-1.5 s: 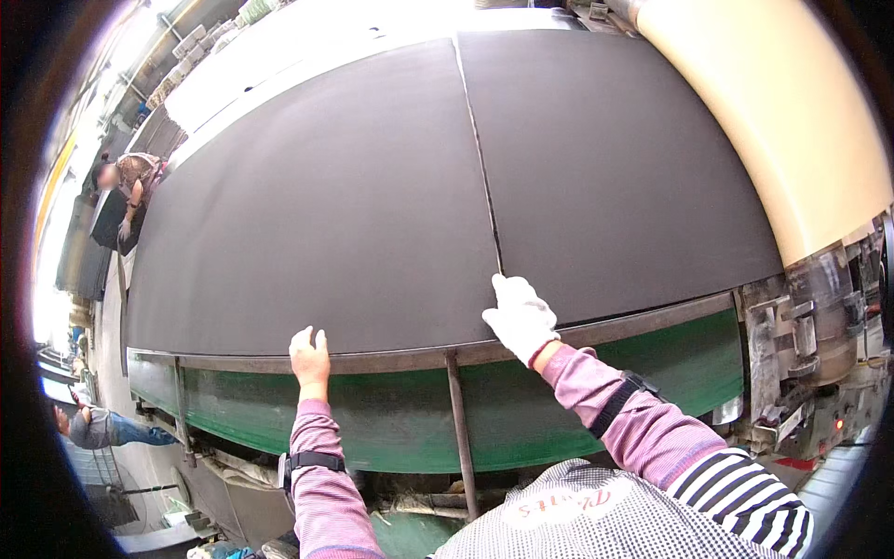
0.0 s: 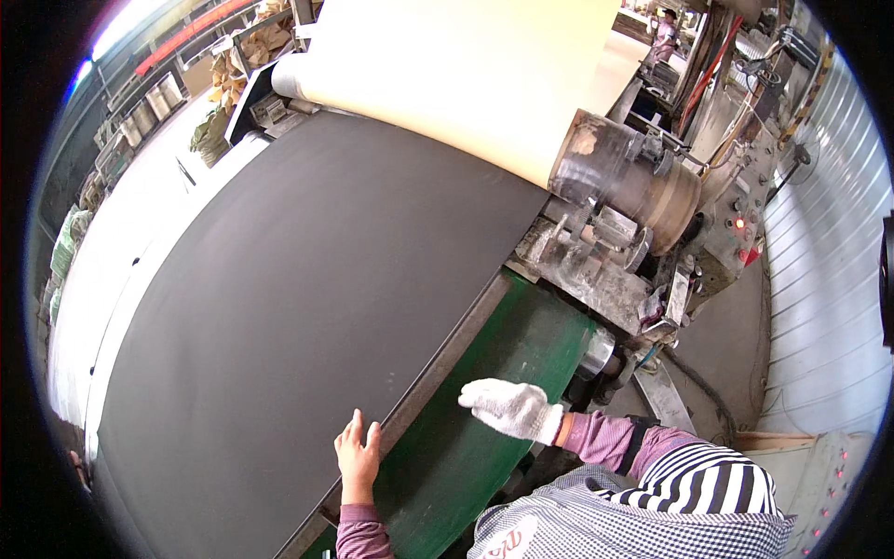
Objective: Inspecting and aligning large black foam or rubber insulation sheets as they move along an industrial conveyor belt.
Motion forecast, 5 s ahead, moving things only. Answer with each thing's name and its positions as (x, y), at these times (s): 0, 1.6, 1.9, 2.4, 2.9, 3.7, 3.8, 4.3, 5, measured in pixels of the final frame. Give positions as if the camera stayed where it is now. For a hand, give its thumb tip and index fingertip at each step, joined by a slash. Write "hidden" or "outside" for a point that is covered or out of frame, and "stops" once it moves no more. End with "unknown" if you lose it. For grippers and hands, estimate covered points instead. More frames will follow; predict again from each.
large black foam sheet: (286, 314) (297, 319) (231, 405) (231, 405) (231, 405) (231, 405) hidden hidden hidden
large black foam sheet: hidden (161, 507) (161, 507) (194, 477) (193, 454) (287, 300) (281, 297) (220, 389) (220, 381)
left hand: (374, 428)/(358, 413) (345, 466)/(339, 463) (281, 534)/(275, 526) (261, 547)/(257, 548) (301, 523)/(295, 523) (348, 455)/(342, 451) (350, 435)/(340, 422) (312, 494)/(311, 505) (322, 483)/(313, 478)
right hand: (475, 411)/(463, 399) (518, 446)/(513, 438) (422, 429)/(404, 413) (361, 436)/(350, 411) (447, 318)/(428, 302) (464, 307)/(455, 287) (449, 376)/(437, 362) (512, 439)/(502, 434) (506, 416)/(497, 413)

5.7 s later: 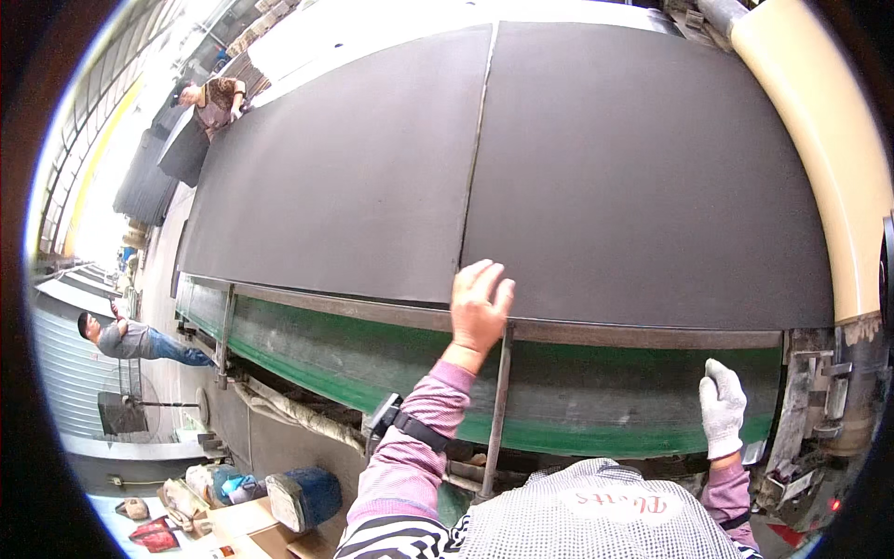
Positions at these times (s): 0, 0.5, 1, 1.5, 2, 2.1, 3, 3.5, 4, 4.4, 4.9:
large black foam sheet: (335, 182) (436, 168) (431, 183) (709, 187) (695, 190) (679, 192) (547, 183) (683, 202) (768, 227) stops
large black foam sheet: hidden hidden hidden hidden hidden hidden (234, 194) (234, 194) (389, 167) (463, 183) (485, 193)
left hand: (504, 289)/(490, 268) (463, 305)/(448, 288) (444, 297)/(435, 298) (497, 308)/(490, 305) (586, 307)/(583, 289) (532, 291)/(526, 285) (495, 301)/(471, 307) (628, 336)/(604, 316) (427, 279)/(419, 275) (388, 287)/(376, 287) (460, 306)/(444, 299)
right hand: (700, 381)/(704, 363) (596, 305)/(603, 278) (727, 310)/(724, 286) (776, 308)/(778, 299) (686, 408)/(691, 392) (680, 420)/(684, 404) (707, 403)/(703, 393) (689, 412)/(687, 400) (692, 352)/(692, 334) (619, 308)/(626, 287) (735, 312)/(732, 288)

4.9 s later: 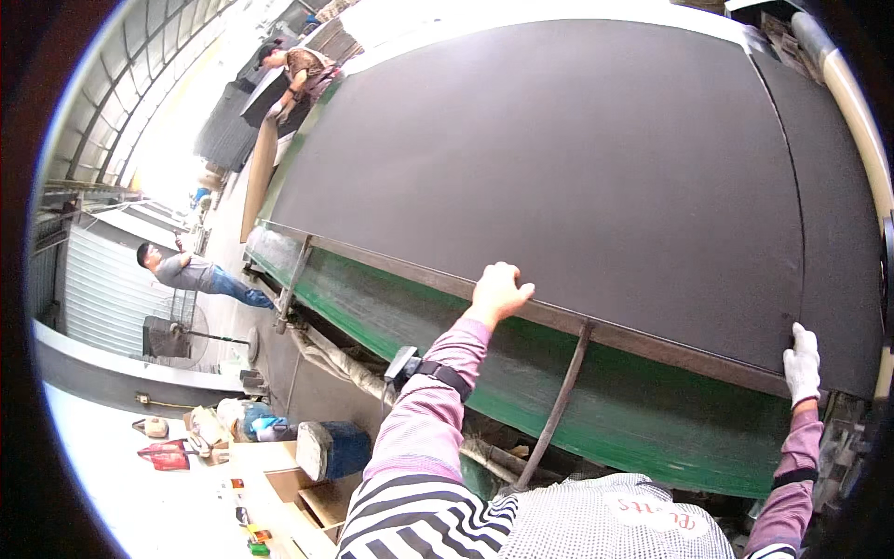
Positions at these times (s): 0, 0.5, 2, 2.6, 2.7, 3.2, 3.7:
large black foam sheet: (559, 168) (836, 245) (723, 212) (744, 224) (814, 225) stops
large black foam sheet: hidden hidden (401, 154) (401, 154) (401, 154) (503, 155) (527, 162)
left hand: (527, 287)/(514, 277) (610, 323)/(612, 309) (524, 263)/(505, 248) (668, 323)/(643, 306) (651, 312)/(641, 293) (545, 282)/(520, 252) (507, 273)/(494, 265)
right hand: (793, 353)/(796, 326) (834, 359)/(839, 353) outside outside (685, 556)/outside (665, 323)/(672, 296) (771, 352)/(775, 317)

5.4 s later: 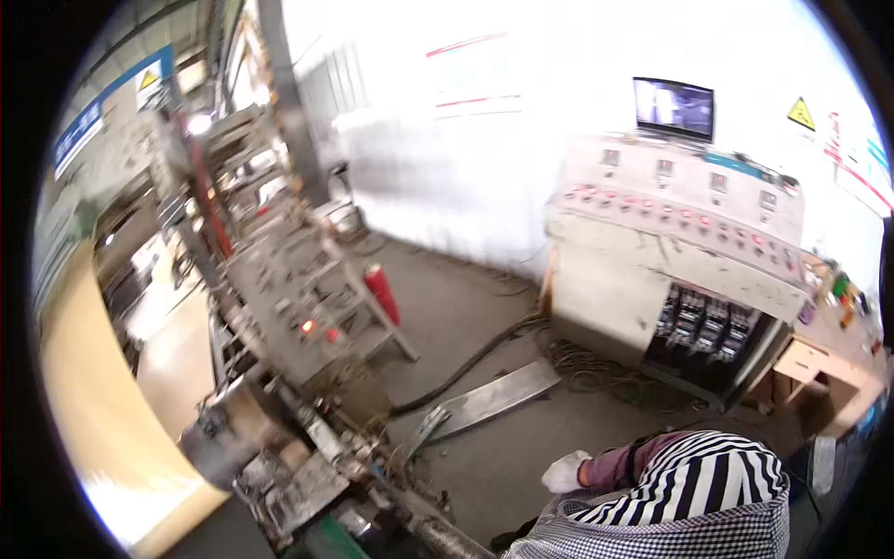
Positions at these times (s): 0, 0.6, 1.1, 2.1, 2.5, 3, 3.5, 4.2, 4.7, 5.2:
large black foam sheet: (210, 538) outside hidden (221, 528) (221, 528) (221, 528) hidden hidden hidden hidden
right hand: (558, 488)/(559, 485) (649, 456)/(649, 452) (561, 466)/(564, 458) outside outside outside outside outside outside outside

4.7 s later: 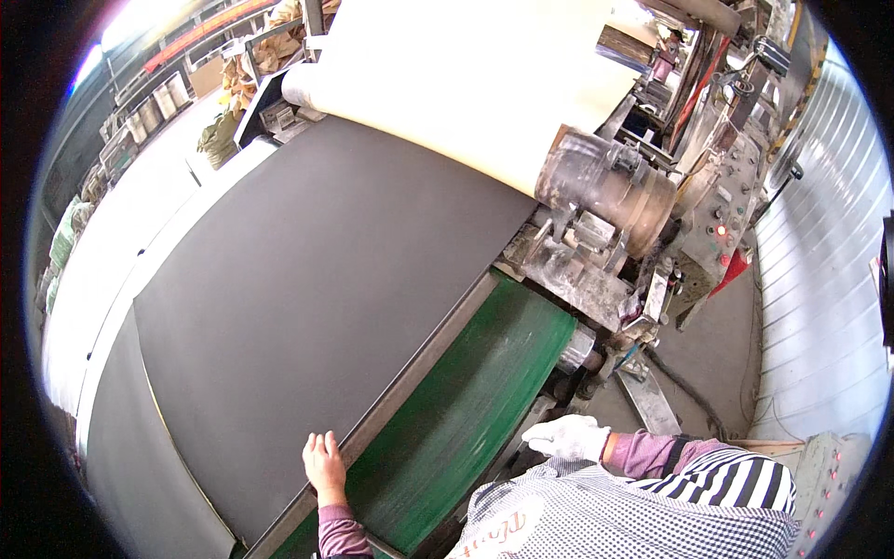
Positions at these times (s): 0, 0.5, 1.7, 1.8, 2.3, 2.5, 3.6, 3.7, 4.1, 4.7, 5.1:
large black foam sheet: (321, 293) (418, 181) (418, 181) (418, 181) hidden hidden hidden hidden hidden hidden hidden
large black foam sheet: (133, 461) (155, 468) (229, 364) (258, 309) (308, 282) (305, 292) hidden hidden (322, 291) (315, 267) (315, 267)
large black foam sheet: hidden hidden hidden hidden hidden hidden hidden hidden (149, 424) (185, 444) (185, 446)
left hand: (331, 440)/(325, 436) (257, 501)/(234, 506) (292, 497)/(288, 495) (302, 487)/(295, 478) (366, 416)/(352, 404) (317, 439)/(314, 439) (468, 384)/(458, 386) (467, 384)/(457, 385) (343, 427)/(337, 427) (266, 512)/(254, 514) (278, 506)/(271, 511)
right hand: (531, 445)/(525, 435) (491, 377)/(485, 367) (464, 274)/(452, 261) (458, 275)/(454, 267) (501, 407)/(490, 395) (527, 422)/(517, 411) (631, 558)/(631, 553) (632, 555)/(632, 549) (643, 506)/(640, 503) (352, 414)/(339, 387) (427, 336)/(404, 318)

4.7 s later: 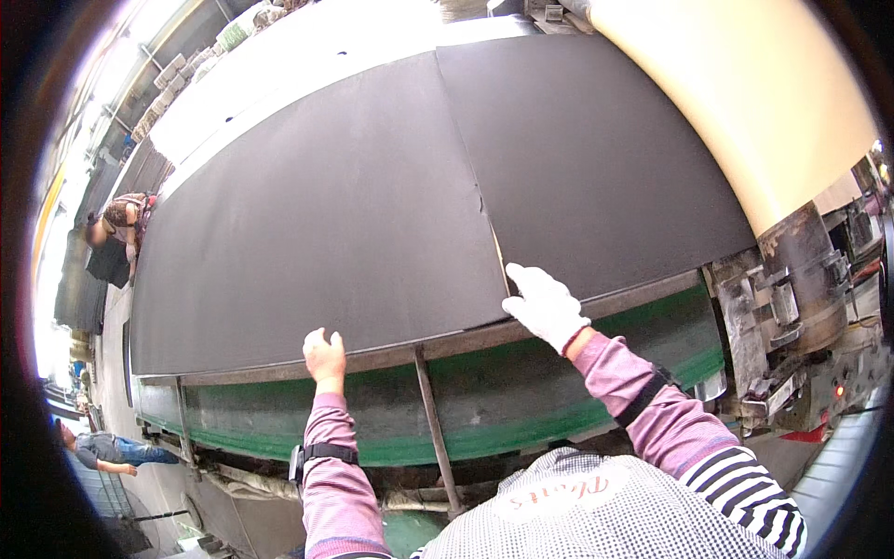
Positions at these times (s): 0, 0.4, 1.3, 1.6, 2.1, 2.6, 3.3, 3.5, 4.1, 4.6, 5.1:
large black foam sheet: (314, 231) (320, 233) (549, 167) (518, 173) (399, 208) (525, 170) (645, 152) stops
large black foam sheet: hidden hidden hidden hidden (142, 292) (142, 292) (142, 292) (266, 247) (271, 256) (474, 166) (616, 164)
left hand: (335, 335)/(320, 329) (353, 337)/(340, 336) (501, 319)/(491, 304) (397, 313)/(388, 311) (503, 307)/(476, 308) (439, 321)/(420, 313) (352, 324)/(334, 313) (338, 340)/(310, 329) (336, 339)/(325, 338) (350, 338)/(344, 337) (465, 326)/(455, 314)
right hand: (515, 304)/(517, 272) (610, 282)/(601, 252) (651, 322)/(654, 304) (634, 378)/(633, 362) (625, 403)/(621, 396) (612, 414)/(611, 402) (611, 338)/(608, 319) (515, 310)/(506, 288) (577, 287)/(563, 255) (643, 262)/(643, 262) (693, 249)/(697, 245)

